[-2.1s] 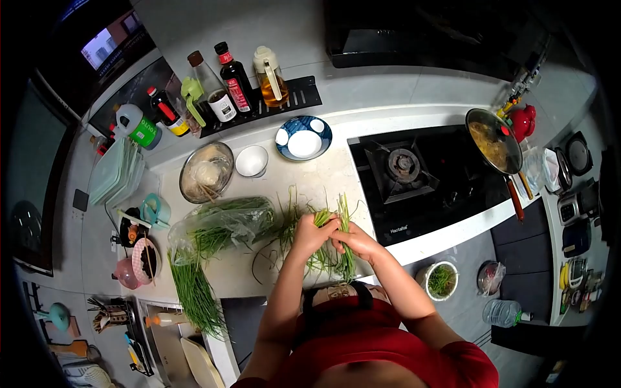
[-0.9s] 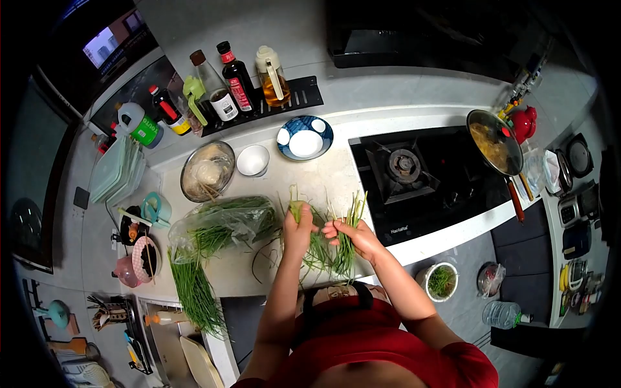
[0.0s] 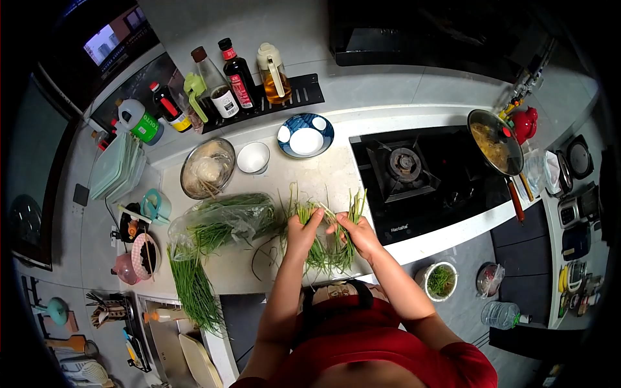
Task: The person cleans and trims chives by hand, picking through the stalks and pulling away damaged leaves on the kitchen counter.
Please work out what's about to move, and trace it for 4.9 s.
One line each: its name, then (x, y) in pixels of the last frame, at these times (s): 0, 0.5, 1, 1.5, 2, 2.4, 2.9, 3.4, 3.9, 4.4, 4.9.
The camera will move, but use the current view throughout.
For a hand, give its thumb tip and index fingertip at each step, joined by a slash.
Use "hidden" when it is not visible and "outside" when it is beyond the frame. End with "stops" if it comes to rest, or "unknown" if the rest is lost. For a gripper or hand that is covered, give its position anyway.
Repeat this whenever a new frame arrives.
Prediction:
left hand: (320, 211)/(321, 213) (304, 203)/(302, 207) (327, 215)/(327, 215) (328, 214)/(329, 216) (323, 217)/(317, 215) (329, 218)/(328, 219) (327, 216)/(326, 217) (316, 209)/(315, 211) (326, 216)/(324, 216) (326, 216)/(327, 217) (322, 213)/(322, 218)
right hand: (338, 216)/(333, 221) (339, 218)/(332, 227) (340, 217)/(332, 223) (335, 221)/(334, 224) (336, 221)/(335, 223) (339, 218)/(331, 223) (332, 227)/(331, 228) (338, 224)/(336, 223) (334, 219)/(334, 227) (333, 222)/(332, 226) (332, 225)/(331, 227)

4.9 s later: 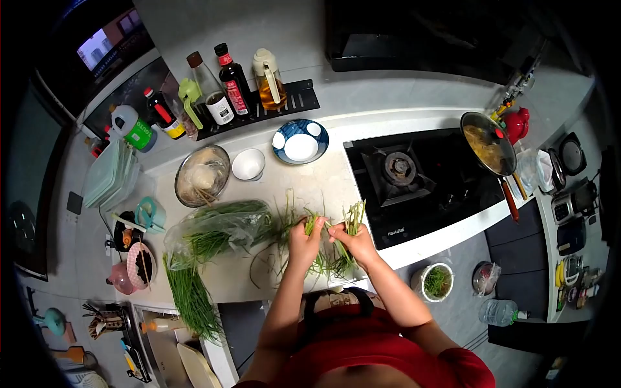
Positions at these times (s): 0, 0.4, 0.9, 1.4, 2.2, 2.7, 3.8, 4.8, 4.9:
bunch of green chives: (310, 240) (300, 240) (285, 242) (275, 247) (278, 251) (267, 241) (278, 248) (279, 243) (279, 243)
bunch of green chives: (349, 239) (342, 240) (324, 245) (313, 251) (318, 254) (316, 250) (322, 246) (325, 252) (326, 252)
left hand: (322, 219)/(321, 225) (318, 226)/(315, 225) (300, 228)/(296, 227) (289, 233)/(286, 234) (288, 230)/(291, 232) (277, 223)/(275, 230) (293, 228)/(296, 232) (291, 229)/(282, 232) (293, 231)/(286, 232)
right hand: (332, 231)/(330, 233) (323, 233)/(322, 232) (305, 237)/(309, 238) (295, 242)/(299, 240) (302, 245)/(301, 247) (301, 240)/(299, 243) (307, 234)/(305, 238) (309, 244)/(307, 244) (310, 244)/(308, 244)

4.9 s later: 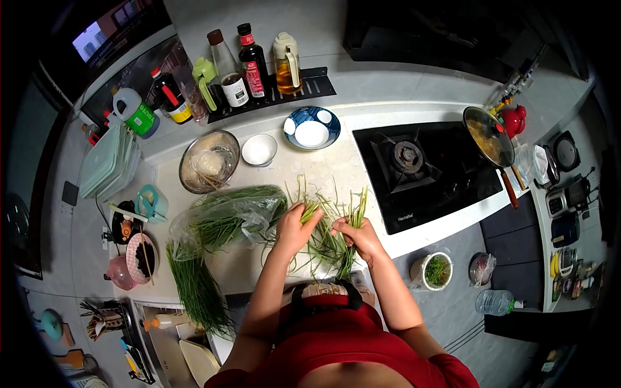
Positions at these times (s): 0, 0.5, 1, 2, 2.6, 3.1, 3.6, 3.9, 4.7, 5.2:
bunch of green chives: (304, 225) (307, 226) (293, 216) (302, 233) (314, 234) (304, 231) (305, 229) (307, 228) (310, 234) (307, 229)
left hand: (320, 212)/(310, 213) (322, 214)/(315, 211) (310, 206)/(305, 201) (313, 207)/(314, 211) (334, 220)/(330, 220) (325, 212)/(324, 213) (324, 214)/(321, 215) (326, 216)/(321, 214) (330, 219)/(329, 218) (326, 216)/(325, 220)

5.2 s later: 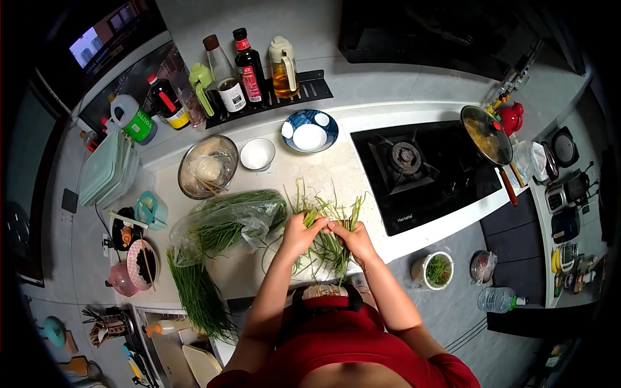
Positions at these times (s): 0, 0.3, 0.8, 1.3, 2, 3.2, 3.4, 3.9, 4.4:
bunch of green chives: (307, 233) (300, 227) (276, 216) (307, 225) (318, 224) (314, 228) (313, 229) (309, 229) (293, 217)
bunch of green chives: (349, 235) (354, 232) (368, 228) (349, 230) (343, 231) (354, 228) (354, 228) stops
left hand: (325, 220)/(325, 223) (316, 214)/(311, 216) (286, 207)/(279, 206) (319, 204)/(324, 207) (339, 219)/(335, 218) (334, 223)/(330, 220) (331, 223)/(329, 221) (330, 220)/(326, 216) (304, 205)/(301, 202)
right hand: (331, 224)/(327, 227) (337, 223)/(333, 223) (357, 210)/(352, 211) (336, 217)/(327, 219) (328, 223)/(321, 225) (341, 214)/(335, 214) (341, 216)/(335, 216) (336, 218)/(332, 221) (334, 225)/(333, 228)

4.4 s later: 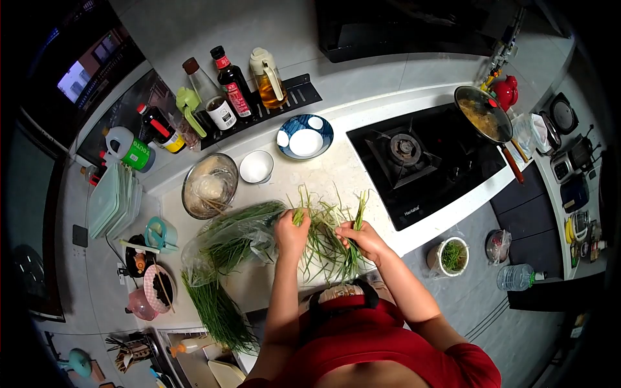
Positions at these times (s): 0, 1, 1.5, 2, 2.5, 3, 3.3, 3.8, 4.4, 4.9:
bunch of green chives: (297, 227) (306, 234) (297, 234) (312, 237) (304, 240) (301, 239) (305, 239) stops
left hand: (306, 214)/(303, 211) (317, 216)/(313, 218) (308, 219)/(301, 223) (320, 213)/(327, 219) (312, 211)/(314, 216) (307, 210)/(310, 214) (317, 214)/(319, 217) (324, 221)/(322, 224) (327, 222)/(327, 224) (319, 214)/(322, 218)

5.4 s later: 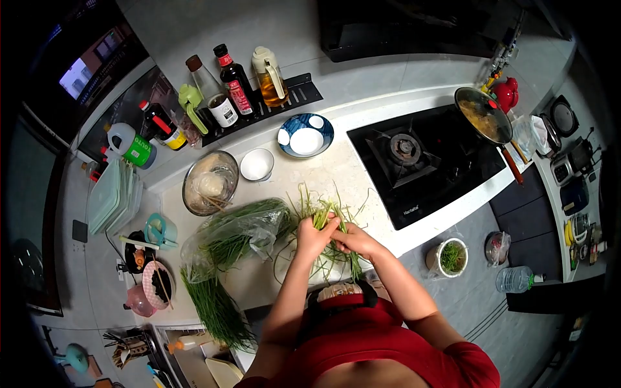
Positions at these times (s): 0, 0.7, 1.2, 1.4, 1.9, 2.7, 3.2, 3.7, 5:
bunch of green chives: (316, 233) (312, 240) (306, 233) (296, 226) (308, 238) (299, 231) (315, 233) stops
left hand: (335, 219)/(334, 220) (327, 217)/(331, 218) (318, 217)/(312, 217) (305, 211)/(297, 211) (326, 221)/(323, 221) (311, 212)/(309, 216) (326, 211)/(327, 216) (328, 218)/(326, 218) (325, 216)/(326, 222)
right hand: (330, 231)/(328, 242) (337, 223)/(332, 228) (340, 226)/(336, 230) (339, 232)/(336, 237) (336, 228)/(332, 229) (339, 223)/(334, 228) (335, 226)/(329, 226) (340, 218)/(335, 225) (337, 221)/(332, 230)

